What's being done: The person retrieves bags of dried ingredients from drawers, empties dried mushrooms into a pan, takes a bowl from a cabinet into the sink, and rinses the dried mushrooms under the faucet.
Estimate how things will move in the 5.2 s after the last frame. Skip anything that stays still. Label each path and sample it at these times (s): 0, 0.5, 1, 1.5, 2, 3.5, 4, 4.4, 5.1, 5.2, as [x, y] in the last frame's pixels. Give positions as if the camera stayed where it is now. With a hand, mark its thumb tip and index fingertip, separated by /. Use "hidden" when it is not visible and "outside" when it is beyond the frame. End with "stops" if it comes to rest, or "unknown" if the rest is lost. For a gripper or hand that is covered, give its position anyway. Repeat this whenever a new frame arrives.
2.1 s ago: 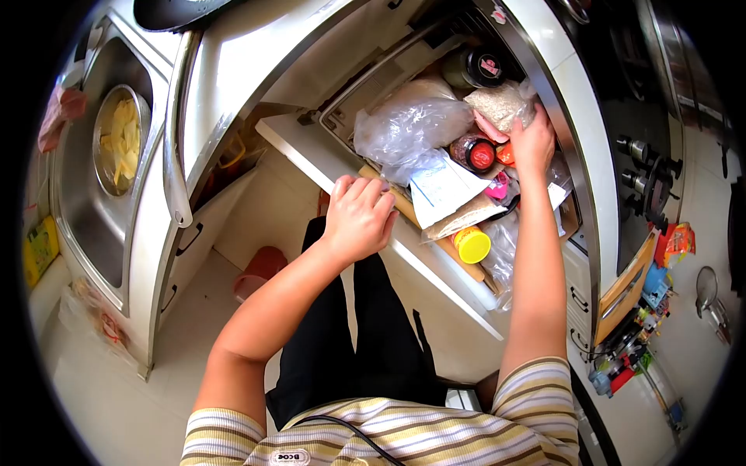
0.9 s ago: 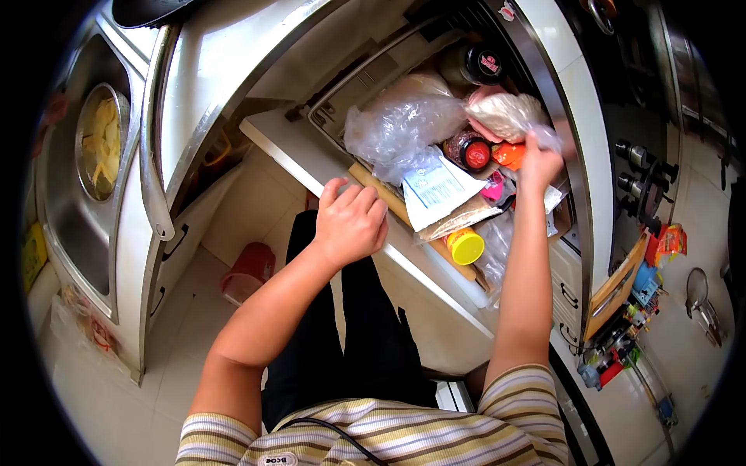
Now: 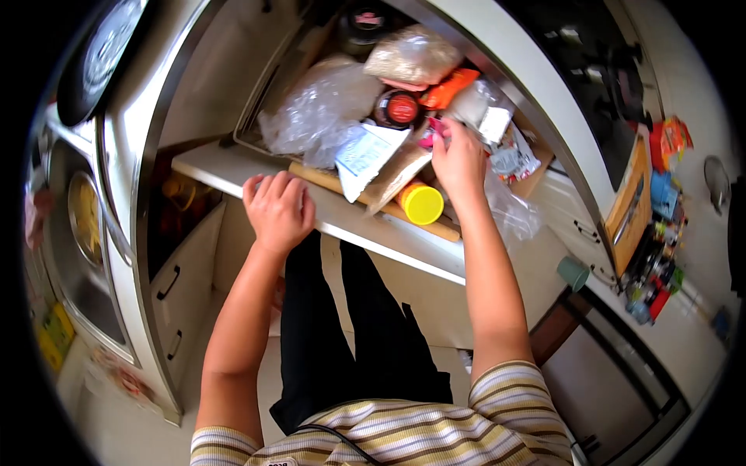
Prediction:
wide white drawer with black handle: [344, 221] [344, 221] [360, 234] [366, 236] [376, 232] [386, 131] stops
clear plastic bag of eggs: [508, 207] [508, 207] [508, 207] [473, 206] [461, 190] hidden hidden hidden hidden hidden
wide white drawer with black handle: hidden hidden hidden hidden hidden [377, 165] [362, 128] [357, 133] [321, 181] [324, 182]
left hand: [304, 191]/[301, 190] [375, 271]/[371, 261] [374, 249]/[375, 250] [375, 249]/[372, 251] [377, 247]/[374, 246] [361, 178]/[365, 174] [358, 144]/[363, 135] [352, 154]/[357, 148] [316, 209]/[323, 194] [315, 213]/[323, 198]
right hand: [438, 135]/[446, 122] [495, 283]/[497, 287] [532, 266]/[555, 257] [466, 251]/[467, 234] [459, 219]/[457, 213] [396, 241]/[397, 238] [416, 172]/[423, 181] [419, 171]/[427, 176] [421, 168]/[432, 175] [423, 167]/[433, 174]

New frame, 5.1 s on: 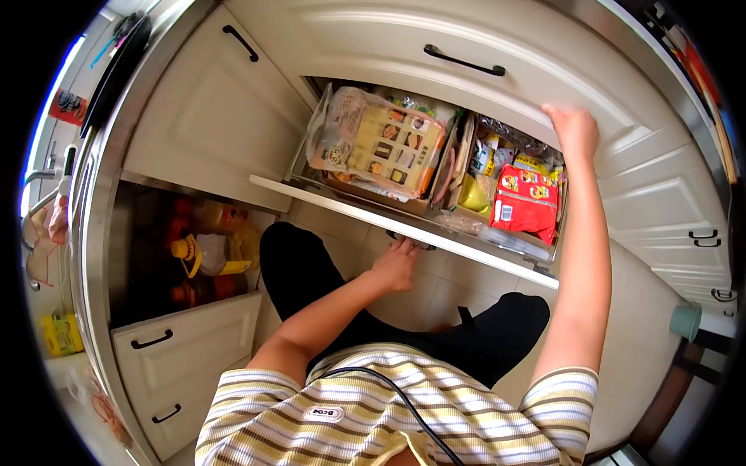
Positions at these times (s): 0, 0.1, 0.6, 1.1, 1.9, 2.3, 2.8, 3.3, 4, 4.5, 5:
red food packet: [526, 203] [526, 203] [525, 202] [537, 207] [531, 199] [550, 223] [607, 250] [564, 221] [546, 195] [520, 193] [519, 185]
left hand: [412, 276]/[417, 249] [411, 283]/[419, 256] [391, 189]/[393, 183] [386, 200]/[395, 196] [388, 197]/[396, 196] [389, 193]/[397, 178] [374, 126]/[386, 105] [477, 152]/[489, 176] [420, 146]/[418, 120] [333, 137]/[316, 122] [310, 132]/[311, 121]
right hand: [546, 110]/[565, 122] [547, 109]/[565, 121] [528, 202]/[535, 187] [495, 168]/[519, 146] [554, 204]/[558, 217] [567, 234]/[575, 233] [620, 276]/[616, 279] [576, 281]/[578, 277] [559, 208]/[568, 200] [554, 196]/[567, 195] [388, 130]/[405, 105]

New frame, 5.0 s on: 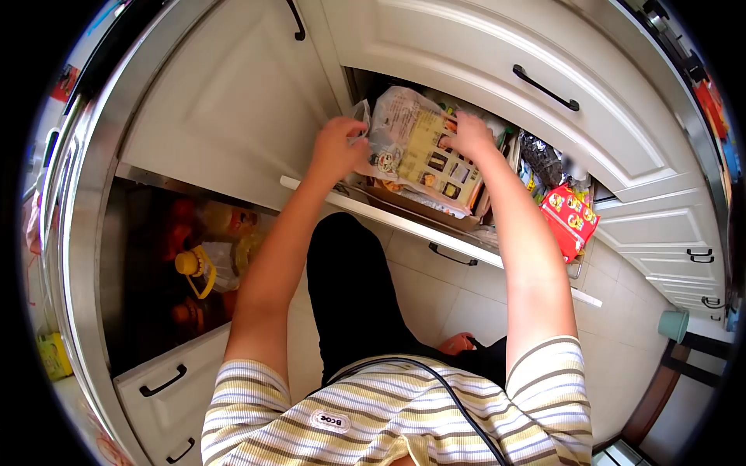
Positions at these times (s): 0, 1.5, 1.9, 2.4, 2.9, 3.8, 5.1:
yellow and orange food packet: [425, 149] [576, 294] [571, 295] [563, 222] [551, 207] [522, 202] [522, 202]
green and white vermicelli packet: [464, 114] [464, 114] [464, 114] [454, 140] [454, 141] [445, 149] [568, 229]
left hand: [360, 139]/[362, 127] [424, 192]/[422, 184] [431, 193]/[429, 185] [423, 141]/[402, 129] [424, 143]/[400, 136] [419, 125]/[402, 125] [441, 127]/[435, 116]
right hand: [443, 144]/[459, 117] [589, 317]/[581, 302] [585, 316]/[577, 302] [572, 236]/[563, 227] [561, 239]/[551, 234] [517, 172]/[510, 182] [599, 248]/[598, 246]

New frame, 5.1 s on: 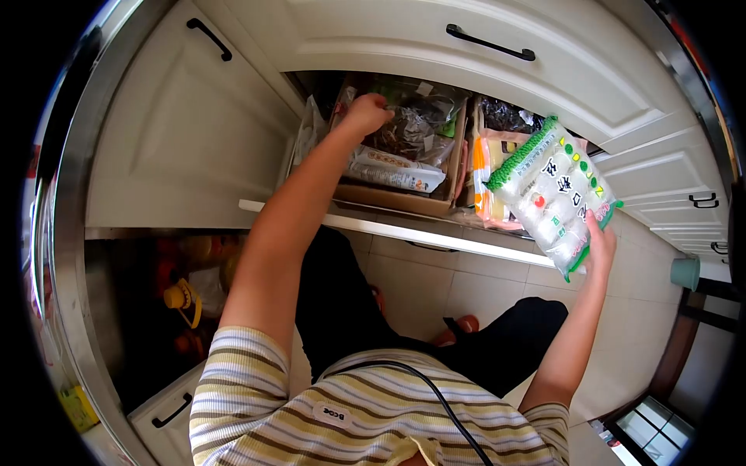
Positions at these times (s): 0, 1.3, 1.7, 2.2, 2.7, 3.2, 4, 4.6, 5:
clear zip bag of brown dried mushrooms: [410, 122] [410, 141] [470, 116] [613, 276] [624, 261] [627, 258] [467, 323] [561, 269] [576, 243]
clear zip bag of black dried fungus: hidden hidden hidden [413, 115] [393, 116] [313, 196] [456, 292] [522, 276] [534, 246]
left hand: [393, 114]/[386, 104] [336, 89]/[363, 99] [314, 119]/[341, 127] [417, 114]/[398, 95] [387, 124]/[379, 93] [304, 218]/[275, 164] [437, 325]/[446, 255] [420, 267]/[425, 253] [425, 239]/[422, 237]
right hand: [589, 212]/[588, 209] [499, 112]/[503, 102] [622, 109]/[610, 99] [670, 314]/[672, 288] [660, 308]/[662, 283] [653, 305]/[664, 268] [448, 314]/[470, 274] [539, 286]/[554, 267] [560, 256]/[568, 244]

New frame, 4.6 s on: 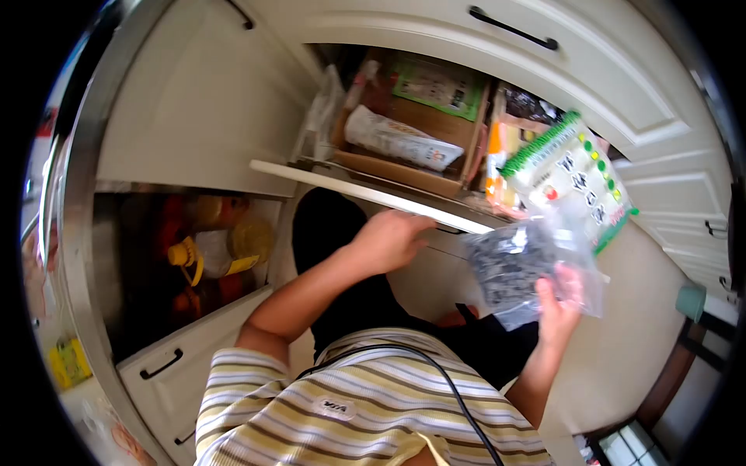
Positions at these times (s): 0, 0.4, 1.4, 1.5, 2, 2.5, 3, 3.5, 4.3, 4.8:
wide white drawer with black handle: [437, 216] [433, 213] [220, 10] stops
green and white vermicelli packet: [569, 186] [569, 186] [583, 208] [587, 208] [653, 255] hidden hidden hidden hidden hidden
clear zip bag of brown dried mushrooms: [565, 268] [584, 241] [600, 288] [607, 283] hidden hidden hidden hidden hidden hidden
clear zip bag of black dried fungus: [525, 268] [540, 245] [606, 278] [601, 273] [591, 392] hidden hidden hidden hidden hidden
left hand: [421, 245]/[428, 230] [431, 217]/[428, 215] [564, 186]/[532, 182] [571, 213]/[544, 192] [570, 294]/[553, 190] unknown
right hand: [541, 281]/[559, 265] [566, 252]/[575, 241] [618, 286]/[614, 266] [620, 283]/[616, 267] [656, 355]/[660, 315] unknown

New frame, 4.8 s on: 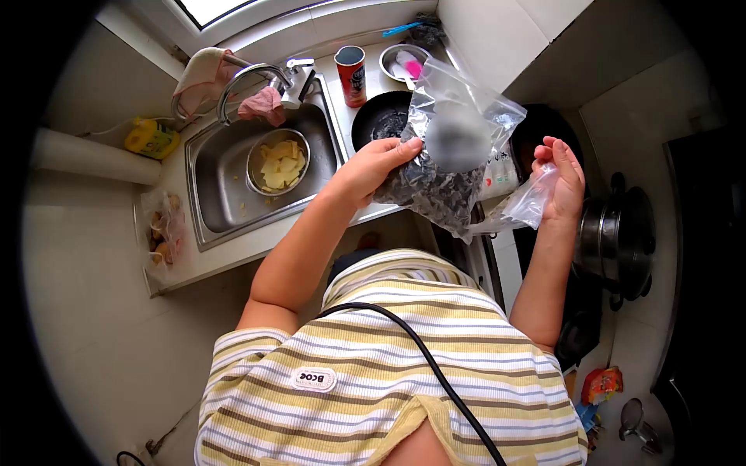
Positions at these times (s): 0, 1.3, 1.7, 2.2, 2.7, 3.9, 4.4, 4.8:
clear zip bag of brown dried mushrooms: [519, 207] [452, 132] [500, 153] [513, 129] [510, 148] [471, 211] [474, 192] [449, 181]
clear zip bag of black dried fungus: [449, 157] [337, 153] [411, 94] [442, 72] hidden [440, 83] stops
left hand: [417, 140]/[426, 156] [320, 165]/[326, 164] [408, 109]/[409, 112] [435, 80]/[433, 82] [503, 139]/[502, 146] [477, 181]/[471, 190] [443, 187]/[433, 186] [416, 180]/[411, 178]
right hand: [559, 140]/[548, 141] [494, 95]/[494, 108] [542, 135]/[533, 152] [569, 137]/[556, 141] [507, 157]/[508, 166] [479, 192]/[481, 202] [517, 191]/[520, 198] [481, 192]/[465, 173]

